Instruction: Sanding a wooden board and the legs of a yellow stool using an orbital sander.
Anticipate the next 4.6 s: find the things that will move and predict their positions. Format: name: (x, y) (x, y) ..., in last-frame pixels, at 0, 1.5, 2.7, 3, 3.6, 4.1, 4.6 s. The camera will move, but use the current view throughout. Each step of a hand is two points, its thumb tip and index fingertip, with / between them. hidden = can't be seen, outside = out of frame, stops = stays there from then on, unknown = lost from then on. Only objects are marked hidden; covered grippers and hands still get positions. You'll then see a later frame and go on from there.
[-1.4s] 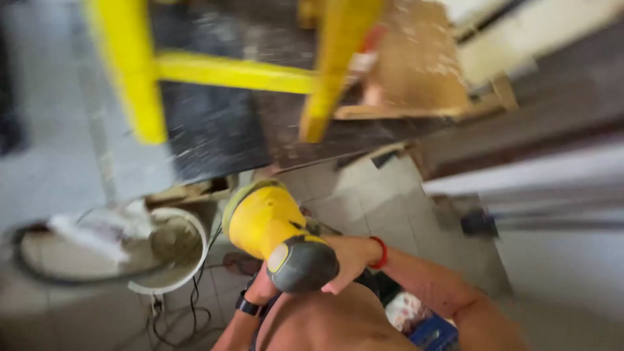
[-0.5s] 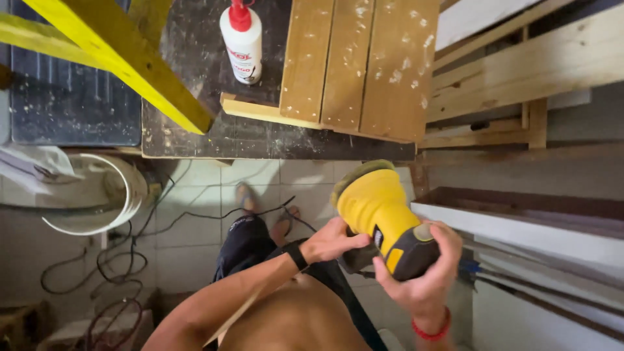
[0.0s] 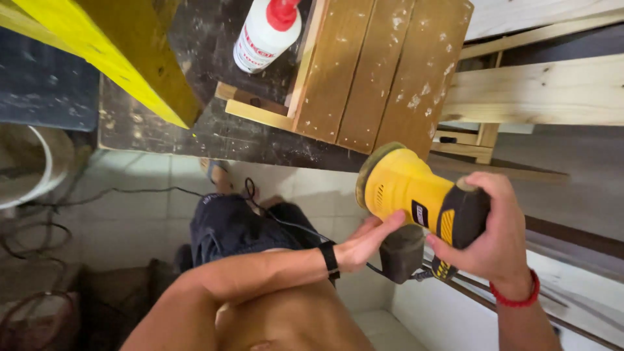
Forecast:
yellow and black orbital sander: (419, 200) (389, 145) (387, 147) (389, 147) (388, 143) stops
left hand: (402, 215)/(415, 207) (419, 173)/(431, 162) (427, 175)/(432, 162) (425, 172)/(429, 158) (424, 171)/(430, 157) (426, 173)/(432, 159) (420, 169)/(428, 158)
right hand: (429, 234)/(470, 181) (400, 171)/(389, 116) (399, 175)/(380, 135) (401, 174)/(383, 132) stops

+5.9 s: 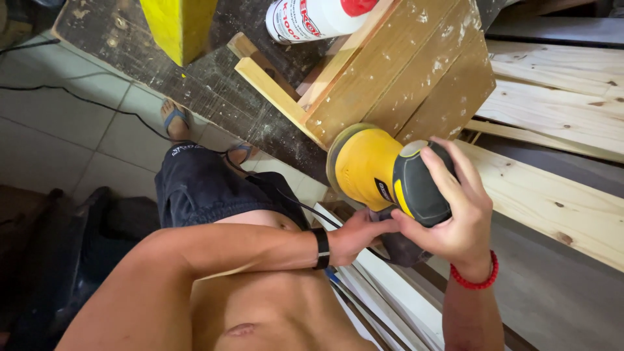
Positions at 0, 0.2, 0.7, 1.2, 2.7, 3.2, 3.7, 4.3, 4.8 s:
yellow and black orbital sander: (386, 175) (387, 170) (391, 163) (388, 169) (455, 254) (441, 252) (433, 240) (413, 237) (420, 246)
left hand: (403, 224)/(409, 214) (406, 217)/(411, 204) (407, 214)/(413, 201) (407, 219)/(415, 211) (367, 174)/(386, 121) (331, 200)/(351, 151) (334, 227)/(331, 228) (385, 293)/(378, 275) (445, 265)/(433, 284)
right hand: (393, 207)/(425, 152) (395, 198)/(427, 142) (396, 192)/(429, 132) (394, 198)/(422, 139) (455, 288)/(494, 278) (436, 282)/(481, 269) (430, 274)/(475, 257) (410, 276)/(456, 244) (411, 285)/(458, 257)

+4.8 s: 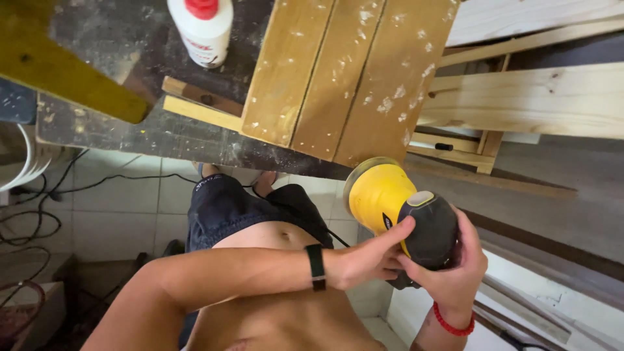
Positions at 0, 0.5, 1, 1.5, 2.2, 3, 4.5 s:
yellow and black orbital sander: (398, 210) (426, 212) (427, 197) (404, 190) (397, 178) (384, 173) (387, 171)
left hand: (410, 223)/(432, 245) (428, 212)/(462, 235) (431, 196)/(466, 221) (403, 191)/(450, 214) (400, 176)/(446, 199) (386, 172)/(440, 195) (392, 168)/(448, 198)
right hand: (403, 253)/(449, 208) (425, 254)/(477, 218) (430, 236)/(473, 196) (411, 228)/(448, 185) (404, 216)/(442, 171) (392, 213)/(433, 163) (394, 210)/(435, 161)

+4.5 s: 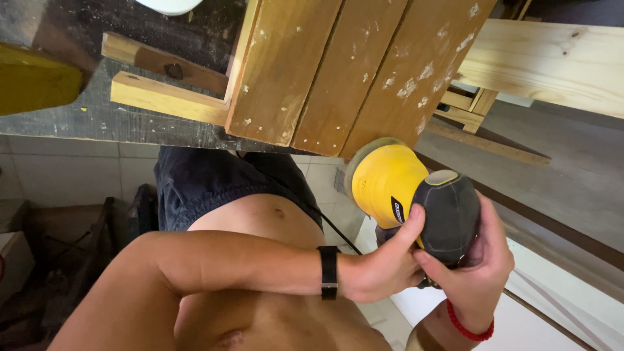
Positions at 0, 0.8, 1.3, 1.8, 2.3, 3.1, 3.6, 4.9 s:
yellow and black orbital sander: (408, 195) (410, 208) (405, 214) (397, 217) (307, 227) (228, 343) (172, 278) (93, 303)
brown slatted wooden board piece: (351, 66) (351, 66) (351, 66) (351, 66) (351, 66) (419, 36) outside outside
left hand: (420, 205)/(468, 228) (422, 217)/(472, 244) (416, 226)/(463, 244) (400, 243)/(447, 242) (276, 252)/(351, 250) outside/(287, 298) (184, 307)/(231, 236) outside/(186, 266)
right hand: (414, 249)/(467, 193) (418, 258)/(469, 207) (413, 263)/(460, 212) (403, 274)/(460, 222) (308, 296)/(364, 246) (318, 156)/(339, 128) (377, 110)/(405, 77) (430, 103)/(427, 86)

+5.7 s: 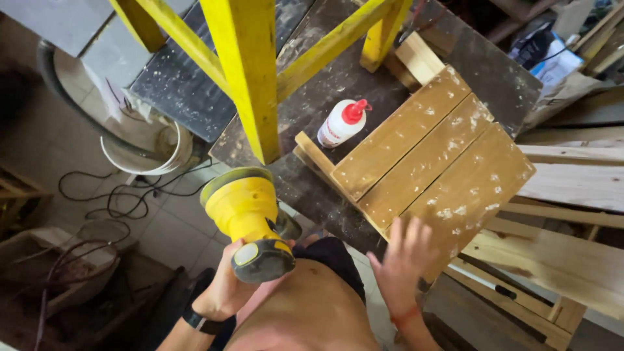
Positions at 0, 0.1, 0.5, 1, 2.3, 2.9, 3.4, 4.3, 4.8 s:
yellow and black orbital sander: (248, 220) (249, 221) (257, 229) (264, 263) (249, 221) (294, 236) (281, 268) (278, 194) (71, 95)
brown slatted wooden board piece: (434, 166) (433, 165) (457, 148) (466, 143) stops
left hand: (239, 239)/(280, 238) (241, 240)/(282, 239) (252, 247)/(293, 249) (265, 283)/(301, 271) (160, 222)/(211, 243) (207, 262)/(197, 254) (222, 38)/outside outside/(91, 180) outside
right hand: (367, 250)/(400, 218) (380, 239)/(391, 211) (421, 229)/(430, 201) (427, 229)/(449, 195) (262, 287)/(266, 273) (287, 277)/(321, 278) (238, 288)/(272, 320) (263, 286)/(305, 293) (69, 181)/(187, 196)

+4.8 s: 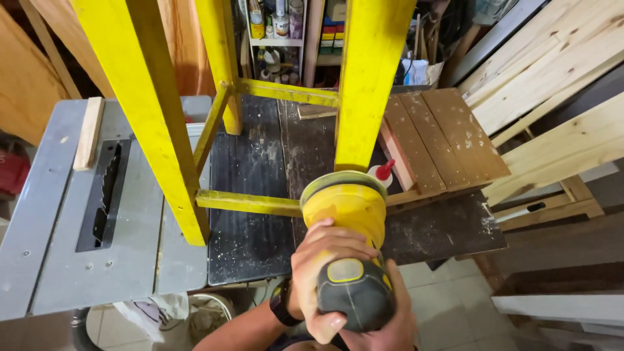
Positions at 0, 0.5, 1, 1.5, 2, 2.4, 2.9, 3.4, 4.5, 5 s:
yellow and black orbital sander: (347, 244) (342, 226) (341, 226) (341, 219) (341, 220) (341, 221) (345, 214) stops
left hand: (343, 319)/(365, 262) (319, 284)/(351, 237) (314, 285)/(348, 240) (312, 276)/(347, 235) (310, 277)/(345, 236) (311, 275)/(345, 235) (309, 268)/(346, 230) stops
right hand: (330, 318)/(397, 266) (329, 299)/(377, 243) (330, 291)/(372, 252) (328, 282)/(374, 250) (327, 283)/(373, 251) (328, 285)/(371, 251) (329, 286)/(373, 245) (327, 282)/(371, 247) (329, 272)/(373, 245) (327, 274)/(374, 246)

